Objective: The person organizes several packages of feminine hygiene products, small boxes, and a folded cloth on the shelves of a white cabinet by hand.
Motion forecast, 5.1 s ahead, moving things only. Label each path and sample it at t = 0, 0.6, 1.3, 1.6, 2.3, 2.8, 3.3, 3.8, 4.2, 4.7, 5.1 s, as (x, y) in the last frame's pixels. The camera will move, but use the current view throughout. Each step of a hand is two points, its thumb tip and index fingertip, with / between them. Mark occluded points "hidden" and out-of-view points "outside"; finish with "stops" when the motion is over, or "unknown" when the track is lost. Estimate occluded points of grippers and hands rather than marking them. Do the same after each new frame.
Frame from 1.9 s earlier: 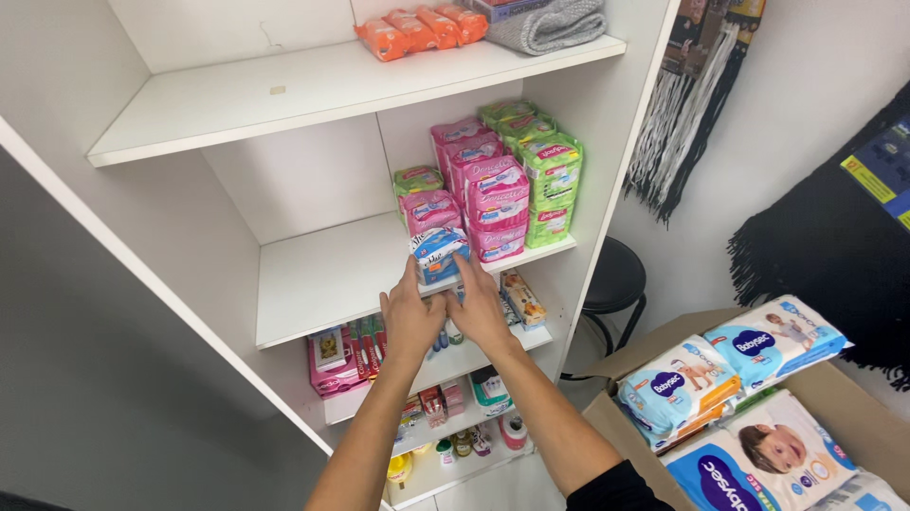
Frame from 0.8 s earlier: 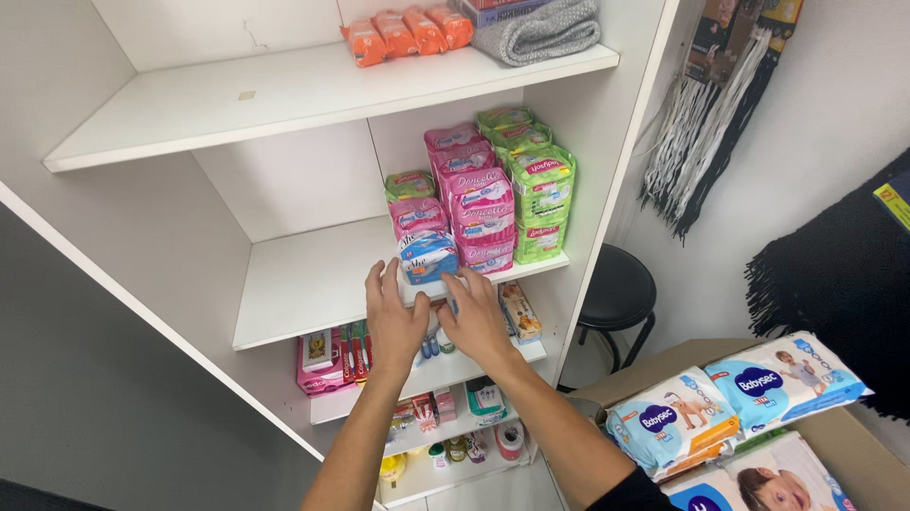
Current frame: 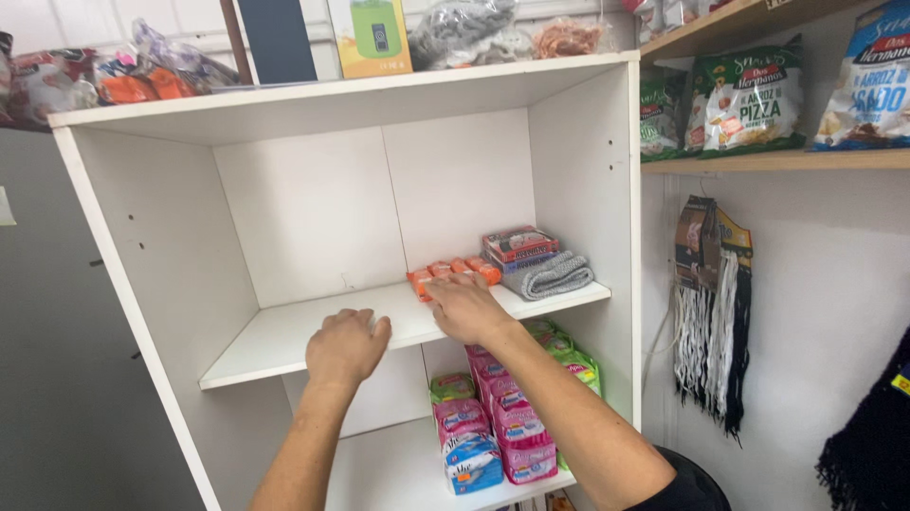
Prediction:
orange packet: (421, 282) (415, 288) (412, 265) (413, 294) (442, 347) (448, 378) (419, 470) (394, 486) (419, 452) (424, 432) (421, 431)
left hand: (388, 323)/(371, 320) (382, 316)/(371, 319) (389, 298)/(381, 300) (412, 296)/(414, 292) (461, 355)/(454, 339) (472, 373)/(461, 386) (434, 487)/(428, 481) (398, 481)/(385, 478) (389, 455)/(406, 464) stops
right hand: (435, 306)/(420, 286) (404, 298)/(412, 291) (411, 298)/(424, 270) (395, 333)/(417, 312) (428, 376)/(430, 376) (454, 417)/(441, 409) (431, 506)/(423, 497) outside outside/(417, 482) (413, 492)/(428, 458) (410, 496)/(424, 457)

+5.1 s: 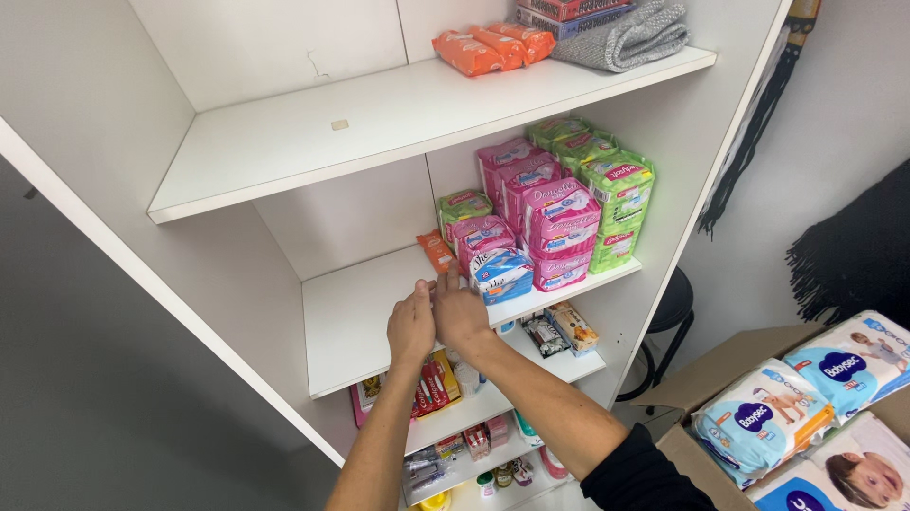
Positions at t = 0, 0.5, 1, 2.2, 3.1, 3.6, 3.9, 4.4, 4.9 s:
orange packet: (465, 54) (465, 54) (465, 54) (465, 54) (465, 82) (453, 70) (459, 32) (500, 32) (499, 33)
left hand: (416, 279)/(434, 286) (444, 267)/(438, 262) (446, 278)/(439, 263) (428, 91)/(428, 73) (449, 78)/(437, 104) (455, 88)/(434, 72) (461, 45)/(437, 26) (512, 53)/(486, 32) (513, 58)/(489, 33)
right hand: (437, 313)/(443, 276) (475, 322)/(465, 315) (494, 319)/(492, 291) (506, 79)/(472, 62) (493, 78)/(463, 89) (502, 41)/(483, 25) (499, 31)/outside (524, 15)/outside (523, 17)/outside

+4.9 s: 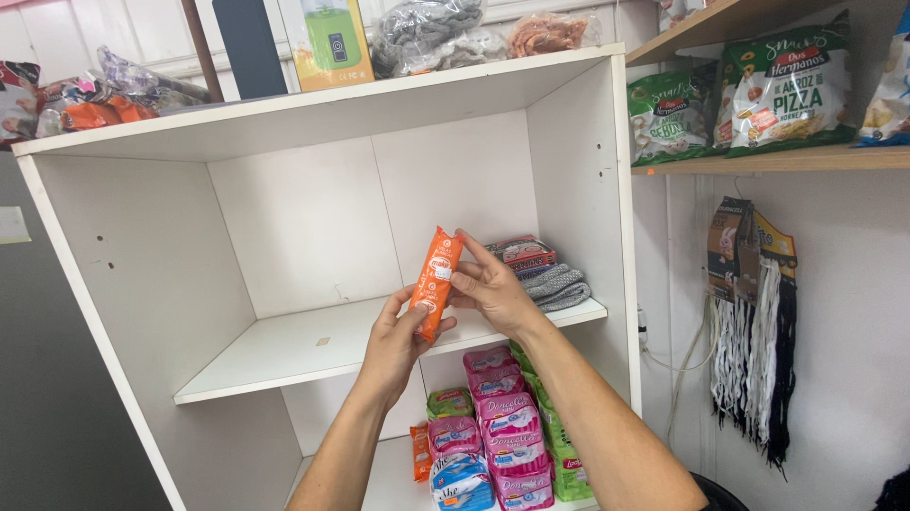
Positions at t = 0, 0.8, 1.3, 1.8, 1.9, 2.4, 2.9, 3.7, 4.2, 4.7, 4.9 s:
orange packet: (435, 284) (451, 283) (453, 330) (422, 443) (418, 455) (386, 506) (397, 490) (408, 461) stops
left hand: (424, 306)/(425, 285) (462, 305)/(448, 292) (459, 362)/(447, 340) (423, 484)/(423, 452) (418, 496)/(418, 469) outside (372, 508)/outside (367, 504)/outside (367, 505)/outside (364, 501)/outside (365, 502)/outside
right hand: (445, 278)/(456, 229) (449, 264)/(439, 248) (447, 325)/(449, 290) (421, 443)/(431, 405) (415, 459)/(427, 421) outside outside outside/(398, 498) outside/(398, 490) outside/(389, 487) outside

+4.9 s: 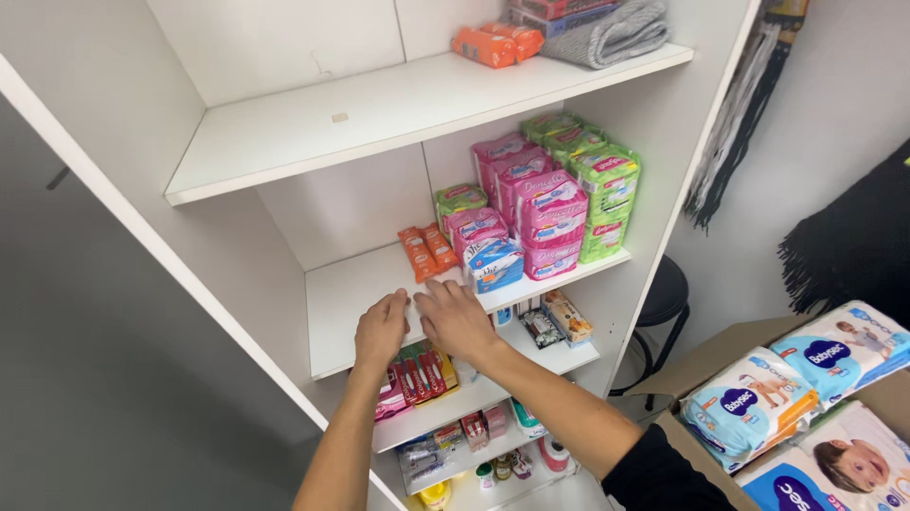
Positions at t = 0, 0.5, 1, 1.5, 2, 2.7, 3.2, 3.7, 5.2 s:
orange packet: (483, 48) (483, 48) (483, 48) (483, 49) (503, 44) outside (480, 1) outside (490, 212)
left hand: (400, 289)/(411, 303) (488, 275)/(478, 280) (476, 87)/(465, 62) (463, 99)/(444, 107) (461, 95)/(443, 95) (537, 4)/(483, 24) (522, 28)/(473, 10) (526, 22)/outside (506, 241)/(473, 211)
right hand: (423, 317)/(417, 296) (510, 238)/(513, 241) (529, 77)/(513, 70) (501, 70)/(486, 56) (502, 57)/(508, 53) (501, 60)/outside (504, 61)/(495, 19) (508, 70)/(507, 29) (492, 276)/(495, 240)

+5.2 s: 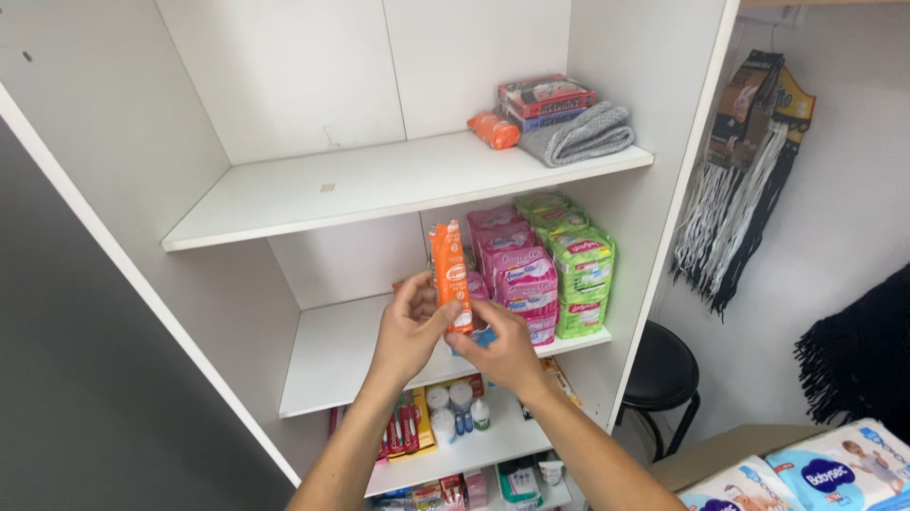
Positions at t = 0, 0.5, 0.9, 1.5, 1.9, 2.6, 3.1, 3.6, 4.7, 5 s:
orange packet: (451, 277) (405, 345) (396, 343) (404, 315) stops
left hand: (461, 306)/(440, 273) (400, 367)/(378, 347) (392, 388)/(378, 354) (388, 346)/(386, 327) (393, 336)/(392, 321) (398, 340)/(396, 322) (397, 345)/(390, 325) (467, 294)/(475, 300) (469, 140)/(458, 149) (490, 128)/(477, 156)
right hand: (444, 338)/(453, 304) (396, 378)/(407, 380) (375, 368)/(400, 377) (391, 362)/(394, 344) (392, 367)/(396, 347) (397, 367)/(399, 347) (406, 374)/(400, 360) (492, 287)/(486, 283) (504, 145)/(491, 141) (499, 146)/(493, 140)

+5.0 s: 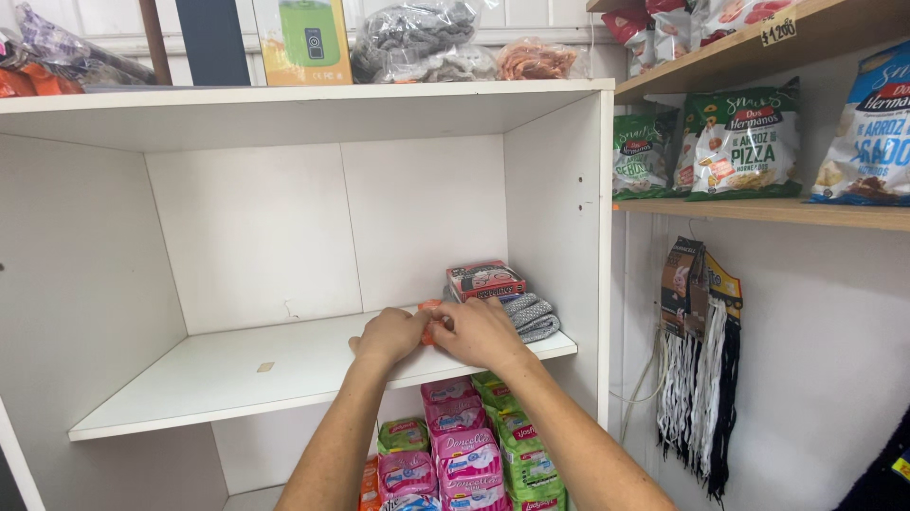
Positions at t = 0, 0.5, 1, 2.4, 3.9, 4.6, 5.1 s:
orange packet: (429, 321) (428, 287) (440, 279) (395, 419) (305, 505) stops
left hand: (426, 311)/(419, 333) (440, 314)/(415, 290) (446, 311)/(432, 275) (396, 483)/(378, 417) outside stops
right hand: (434, 328)/(433, 319) (430, 335)/(437, 290) (424, 328)/(433, 318) (395, 476)/(389, 431) outside outside outside

